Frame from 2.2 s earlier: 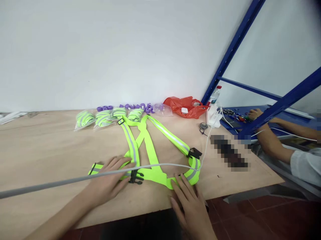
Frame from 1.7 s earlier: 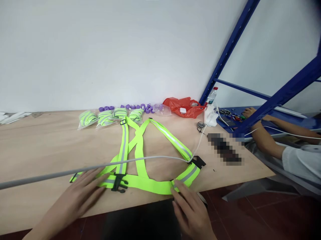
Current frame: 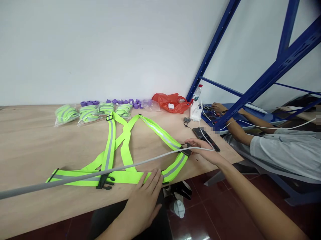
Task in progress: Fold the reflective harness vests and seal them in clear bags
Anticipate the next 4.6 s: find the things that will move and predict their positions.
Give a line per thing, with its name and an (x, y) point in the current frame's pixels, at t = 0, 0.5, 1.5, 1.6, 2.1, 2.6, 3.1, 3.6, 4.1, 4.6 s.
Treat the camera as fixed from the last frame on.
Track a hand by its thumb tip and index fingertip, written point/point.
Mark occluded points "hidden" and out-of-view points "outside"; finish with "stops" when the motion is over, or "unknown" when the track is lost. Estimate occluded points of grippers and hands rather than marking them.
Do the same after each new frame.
neon yellow reflective harness vest: (126, 155) (128, 154) (127, 151) (126, 152) (129, 151) (130, 151) (131, 150) (132, 150) (133, 151) (130, 152)
left hand: (155, 199)/(164, 176) (162, 198)/(166, 174) (149, 238)/(160, 232) (133, 210)/(143, 204) (137, 182)/(142, 172) (128, 176)/(135, 166) (135, 180)/(138, 172) (133, 179)/(136, 172) (136, 180)/(138, 169) (119, 186)/(124, 172)

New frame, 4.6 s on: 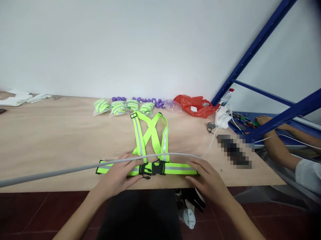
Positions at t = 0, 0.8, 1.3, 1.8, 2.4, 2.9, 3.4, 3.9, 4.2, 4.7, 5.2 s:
left hand: (142, 174)/(147, 163) (140, 178)/(145, 160) (140, 174)/(144, 156) (141, 170)/(142, 155) (143, 171)/(143, 156) (146, 170)/(146, 158) (148, 171)/(147, 159) (149, 172)/(149, 160) (148, 170)/(149, 159) (111, 167)/(112, 153) (108, 176)/(114, 163)
right hand: (187, 174)/(183, 163) (165, 171)/(162, 159) (164, 169)/(163, 154) (164, 169)/(164, 154) (163, 169)/(163, 155) (162, 171)/(160, 161) (161, 172)/(159, 162) (160, 173)/(159, 162) (161, 172)/(159, 161) (183, 171)/(181, 157) (137, 181)/(131, 177)

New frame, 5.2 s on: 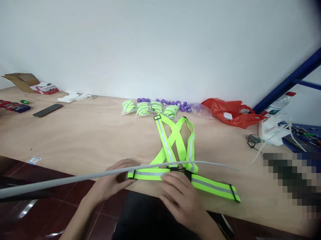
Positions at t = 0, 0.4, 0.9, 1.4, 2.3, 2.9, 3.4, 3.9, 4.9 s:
neon yellow reflective harness vest: (179, 152) (178, 151) (178, 151) (179, 152) (181, 152) (178, 152) (177, 151) (177, 150) (177, 159)
right hand: (164, 191)/(158, 185) (135, 180)/(133, 165) (138, 179)/(135, 168) (138, 180)/(137, 177) (236, 197)/(229, 183) (240, 202)/(227, 188) (233, 201)/(225, 186) (203, 173)/(200, 156) (184, 127)/(179, 120)

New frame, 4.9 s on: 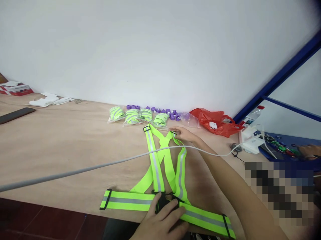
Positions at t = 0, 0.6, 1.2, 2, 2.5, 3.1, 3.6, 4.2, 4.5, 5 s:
left hand: (185, 224)/(186, 223) (186, 225)/(185, 217) (184, 228)/(185, 218) (184, 222)/(181, 207) (170, 224)/(173, 211) (165, 215)/(170, 207) (151, 182)/(157, 175) (153, 160)/(152, 159) (153, 154)/(152, 156) (156, 153)/(150, 160)
right hand: (174, 136)/(168, 129) (178, 132)/(173, 130) (176, 127)/(171, 127) (153, 130)/(150, 127) (151, 128)/(149, 127) (155, 122)/(153, 120) (158, 122)/(155, 119) (159, 122)/(154, 119) (157, 121)/(153, 117) (157, 122)/(153, 120)

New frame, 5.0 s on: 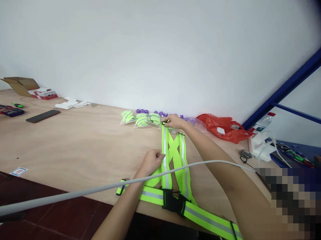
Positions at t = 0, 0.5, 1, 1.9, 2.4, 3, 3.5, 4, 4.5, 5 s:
left hand: (164, 154)/(159, 160) (164, 157)/(158, 162) (162, 164)/(160, 165) (183, 234)/(185, 203) (152, 128)/(155, 124) (161, 120)/(161, 121) (162, 122)/(162, 122) (164, 120)/(163, 120) (162, 126)/(161, 123) (121, 193)/(134, 174)
right hand: (165, 126)/(161, 124) (162, 127)/(162, 124) (164, 128)/(162, 124) (158, 124)/(159, 122) (160, 123)/(160, 120) (169, 136)/(168, 130) (196, 197)/(194, 183) (184, 220)/(174, 196) (183, 221)/(174, 197) (227, 235)/(219, 210)

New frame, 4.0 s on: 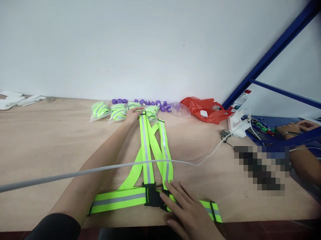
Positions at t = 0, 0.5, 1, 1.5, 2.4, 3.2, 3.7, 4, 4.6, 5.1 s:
left hand: (144, 109)/(144, 109) (143, 117)/(141, 113) (91, 212)/(105, 185) (84, 220)/(103, 204) (88, 210)/(97, 193) (92, 207)/(99, 199) (99, 203)/(92, 201) (86, 210)/(88, 183) (123, 228)/(116, 193) (160, 220)/(175, 203)
right hand: (171, 215)/(159, 194) (170, 215)/(159, 195) (211, 218)/(204, 199) (221, 221)/(213, 208) (217, 208)/(211, 190) (214, 210)/(204, 192) (212, 203)/(208, 195) (219, 208)/(221, 186) (196, 234)/(198, 208) (188, 223)/(189, 200)

